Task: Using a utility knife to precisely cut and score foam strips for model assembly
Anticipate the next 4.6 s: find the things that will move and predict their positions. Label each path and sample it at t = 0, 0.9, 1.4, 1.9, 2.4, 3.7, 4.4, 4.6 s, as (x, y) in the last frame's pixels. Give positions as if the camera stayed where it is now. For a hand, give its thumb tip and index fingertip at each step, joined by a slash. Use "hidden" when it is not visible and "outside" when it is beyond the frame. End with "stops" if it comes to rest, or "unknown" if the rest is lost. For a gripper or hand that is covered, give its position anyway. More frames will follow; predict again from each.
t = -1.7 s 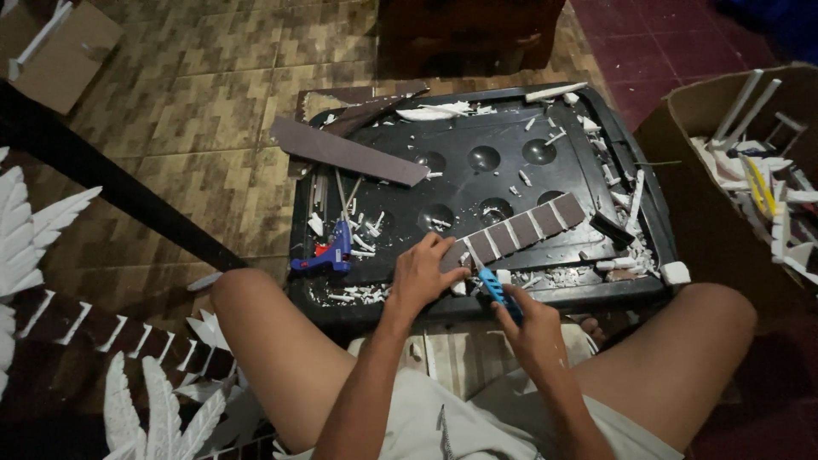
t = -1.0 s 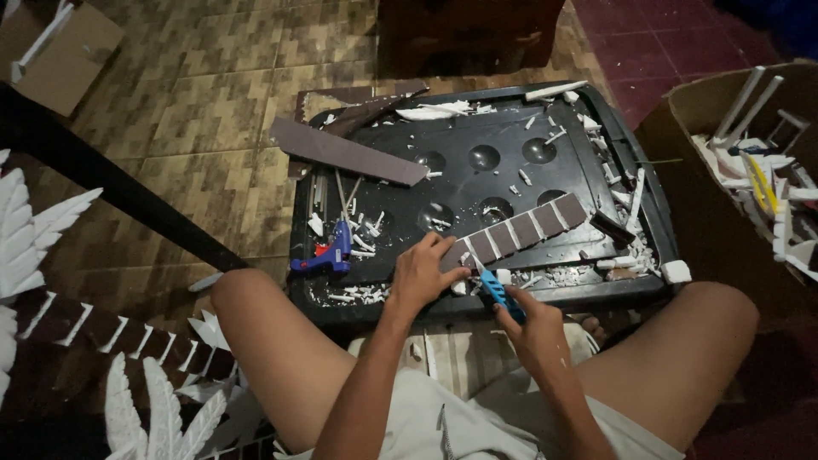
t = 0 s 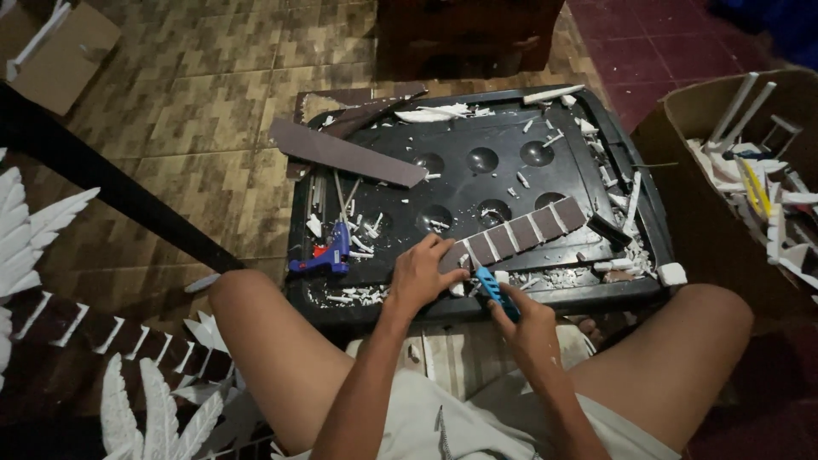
blue utility knife: (491, 286) (490, 287) (498, 269) (487, 284) (486, 283) (490, 269) (475, 277) (478, 275)
left hand: (465, 275)/(451, 243) (466, 276)/(451, 244) (464, 275)/(450, 247) (466, 275)/(450, 246) (467, 276)/(451, 246) (462, 276)/(451, 243) (457, 261)/(448, 253) (449, 255)/(440, 257)
right hand: (494, 308)/(500, 287) (496, 311)/(502, 290) (495, 293)/(505, 272) (489, 303)/(494, 284) (488, 304)/(495, 285) (490, 292)/(500, 271) (479, 300)/(484, 284) (482, 299)/(487, 282)

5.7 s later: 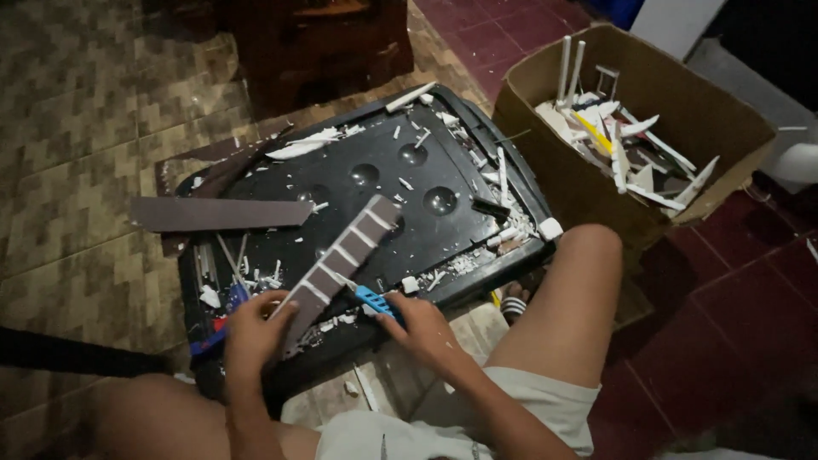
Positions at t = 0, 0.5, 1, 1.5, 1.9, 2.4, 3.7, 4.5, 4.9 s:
blue utility knife: (372, 300) (373, 307) (372, 301) (388, 262) (380, 271) (390, 287) (392, 295) (384, 299) (379, 286)
brown foam strip with white grooves: (335, 268) (332, 260) (335, 234) (356, 215) (366, 221) (394, 247) (363, 246) (395, 256) (397, 255)
left hand: (295, 306)/(290, 297) (294, 307)/(288, 288) (304, 294)/(303, 271) (319, 285)/(311, 254) (322, 287)/(320, 270) (341, 291)/(340, 275) (320, 287)/(309, 296) (345, 302)/(327, 286) (345, 303)/(327, 285)
right hand: (382, 319)/(383, 300) (384, 326)/(384, 310) (386, 317)/(385, 314) (387, 273)/(383, 278) (380, 285)/(392, 291) (387, 301)/(398, 301) (392, 306)/(398, 304) (379, 308)/(389, 311) (374, 296)/(389, 302)

